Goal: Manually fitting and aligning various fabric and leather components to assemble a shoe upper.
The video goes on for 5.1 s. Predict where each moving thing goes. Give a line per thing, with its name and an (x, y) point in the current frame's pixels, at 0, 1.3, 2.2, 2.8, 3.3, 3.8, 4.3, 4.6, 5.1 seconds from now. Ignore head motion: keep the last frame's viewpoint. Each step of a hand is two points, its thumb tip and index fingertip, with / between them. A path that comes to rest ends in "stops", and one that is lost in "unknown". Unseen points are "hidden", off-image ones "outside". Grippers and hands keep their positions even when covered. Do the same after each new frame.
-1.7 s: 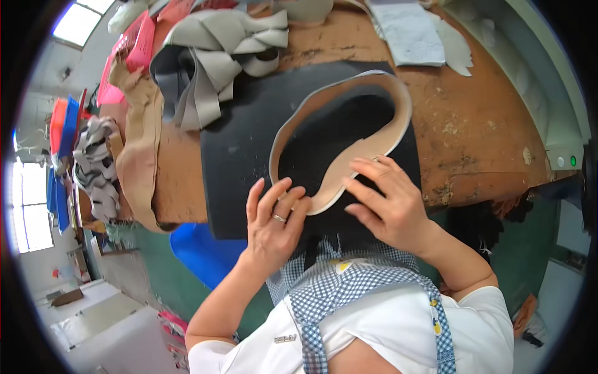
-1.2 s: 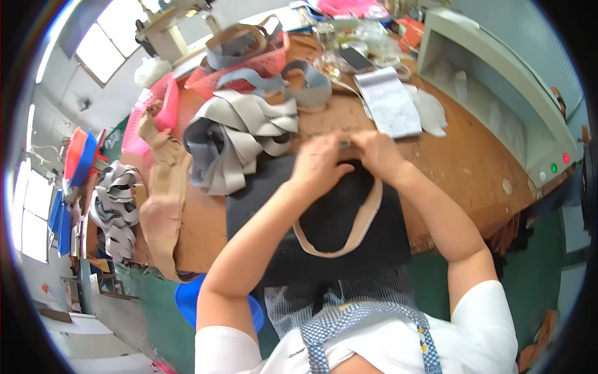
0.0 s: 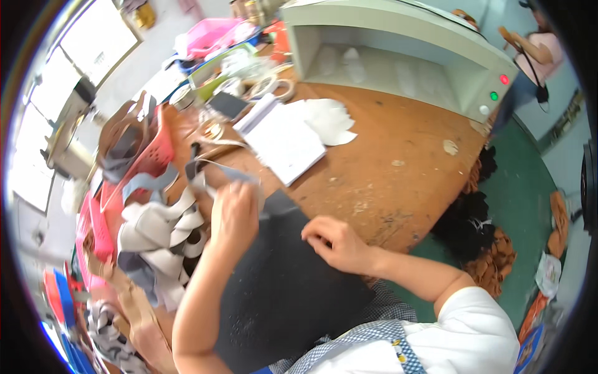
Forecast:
gray shoe upper loop: (224, 180) (285, 257) stops
white paper notepad: (280, 140) (279, 141) (241, 89) stops
stack of white fabric pieces: (322, 122) (348, 138) (373, 168) (391, 201) (385, 194) (392, 205) stops
white notched fabric piece: hidden hidden hidden hidden (400, 153) (389, 192) (389, 217) (374, 232) (352, 237)
left hand: (252, 199)/(251, 197) (252, 132)/(251, 141) (360, 263)/(363, 226) (385, 251)/(387, 246) (265, 159)/(256, 143) (233, 184)/(243, 182) (298, 222)/(283, 214) (350, 242)/(355, 232) (359, 277)/(354, 269)
right hand: (312, 241)/(311, 238) (343, 162)/(334, 144) (403, 177)/(391, 170) (396, 234)/(399, 209) (387, 237)/(392, 212) (422, 187)/(391, 177) (412, 200)/(403, 192) (374, 234)/(370, 226) (375, 274)/(373, 269)

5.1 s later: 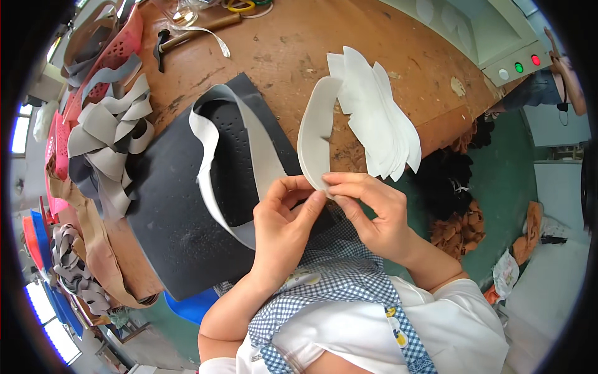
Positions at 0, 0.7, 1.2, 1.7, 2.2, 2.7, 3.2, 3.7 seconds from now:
white notched fabric piece: (318, 133) (327, 136) (329, 125) (284, 119) (349, 141) outside (319, 11) (319, 11)
white notched fabric piece: hidden hidden hidden hidden (312, 158) (85, 159) (260, 45) (321, 38)
left hand: (321, 195)/(317, 184) (307, 181)/(311, 179) (331, 195)/(328, 187) (333, 189)/(329, 181) (264, 208)/(261, 203) (68, 268)/(67, 269) (204, 117)/(198, 101) (263, 93)/(256, 68)
right hand: (342, 196)/(340, 188) (339, 201)/(336, 193) (335, 206)/(343, 171) (338, 181)/(327, 167) (380, 124)/(376, 126) outside (216, 93)/(206, 94) (276, 80)/(260, 82)

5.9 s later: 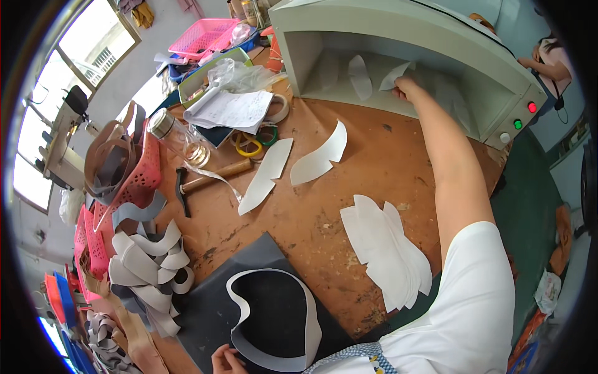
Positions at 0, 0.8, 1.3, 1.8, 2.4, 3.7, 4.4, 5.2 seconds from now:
gray shoe upper loop: (275, 320) (275, 320) (275, 320) (275, 320) (275, 320) (241, 312) (243, 317) (237, 321)
white notched fabric piece: (329, 71) (332, 72) (335, 73) outside (343, 373) (291, 355) (267, 332) (255, 335)
left hand: (226, 350)/(225, 345) (236, 352)/(236, 346) (235, 353)/(238, 350) (230, 349)/(221, 338) outside/(337, 366) (273, 345)/(284, 331) (265, 352)/(265, 339) (265, 357)/(261, 340)
right hand: (391, 79)/(391, 82) (341, 73)/(347, 72) (341, 58)/(343, 58) (403, 256)/(369, 222) outside/(338, 356) (295, 342)/(289, 318) (269, 338)/(269, 320) (259, 347)/(257, 331)

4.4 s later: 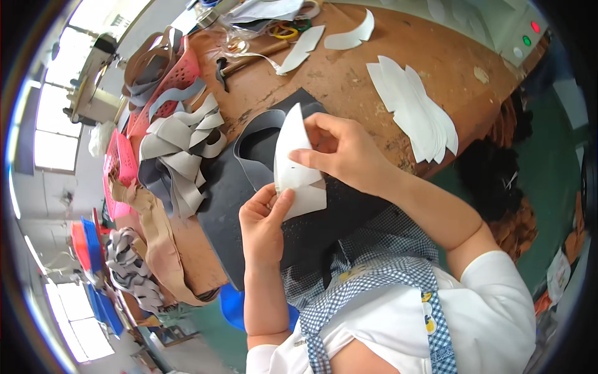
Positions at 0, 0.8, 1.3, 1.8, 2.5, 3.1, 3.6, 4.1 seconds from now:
gray shoe upper loop: (271, 159) (264, 166) (264, 167) (264, 172) (267, 181) (273, 152) (293, 166) (297, 169)
white notched fabric piece: (295, 161) (282, 172) (288, 183) (288, 193) (291, 210) (250, 165) (300, 184) (296, 189)
left hand: (290, 192)/(292, 182) (288, 201)/(287, 187) (294, 206)/(290, 189) (298, 212)/(291, 192) (298, 216)/(294, 202) (269, 193)/(248, 188) (321, 224)/(300, 209) (300, 218)/(292, 214)
right hand: (297, 162)/(298, 146) (284, 179)/(285, 160) (285, 176)/(284, 152) (283, 181)/(282, 156) (277, 174)/(281, 153) (292, 189)/(272, 156) (311, 172)/(299, 171) (292, 169)/(289, 186)

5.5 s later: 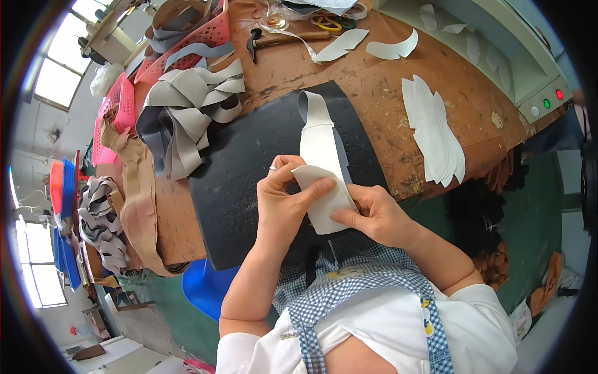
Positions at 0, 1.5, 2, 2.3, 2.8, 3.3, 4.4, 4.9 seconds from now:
gray shoe upper loop: (322, 159) (305, 163) (303, 147) (292, 142) (289, 147) (296, 146) (284, 124) (260, 140)
white notched fabric piece: (322, 185) (306, 169) (303, 148) (296, 148) (292, 154) (300, 155) hidden hidden
tan leather lining strip: hidden hidden hidden hidden hidden hidden (122, 216) (129, 199)
left hand: (329, 183)/(320, 170) (296, 154)/(304, 153) (324, 184)/(320, 163) (295, 180)/(292, 158) (294, 174)/(298, 158) (303, 180)/(297, 157) (264, 199)/(248, 156) (137, 203)/(136, 203)
right hand: (334, 214)/(326, 206) (323, 158)/(343, 173) (327, 111)/(327, 144) (323, 141)/(323, 157) (315, 160)/(326, 174) (321, 128)/(335, 152) (314, 76)/(300, 63) (348, 100)/(334, 97)

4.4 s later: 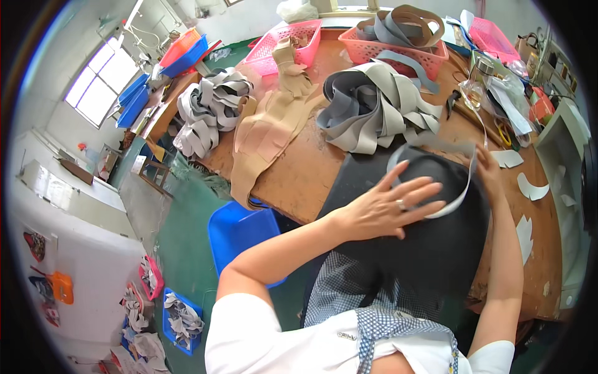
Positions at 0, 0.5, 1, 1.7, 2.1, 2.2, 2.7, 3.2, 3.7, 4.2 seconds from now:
gray shoe upper loop: (432, 178) (430, 180) (430, 180) (430, 180) (430, 180) (430, 180) (430, 180) (430, 180) (432, 178) (439, 234)
tan leather lining strip: (271, 126) (283, 119) (379, 190) (403, 219) (480, 294) (473, 310) (502, 267) (489, 258) (462, 337) (477, 227)
left hand: (401, 222)/(432, 189) (270, 126)/(267, 125) (331, 179)/(331, 178) (380, 233)/(377, 222) (382, 274)/(392, 267) (406, 248)/(417, 243) (456, 264)/(455, 255) (449, 250)/(443, 252) (412, 207)/(418, 195) (423, 259)/(430, 242)
right hand: (476, 163)/(473, 145) (496, 204)/(492, 195) (358, 211)/(348, 203) (415, 212)/(393, 222) (482, 312)/(481, 303) (467, 346)/(465, 336) (470, 275)/(472, 262) (453, 266)/(455, 256) (464, 359)/(452, 337) (461, 241)/(448, 219)

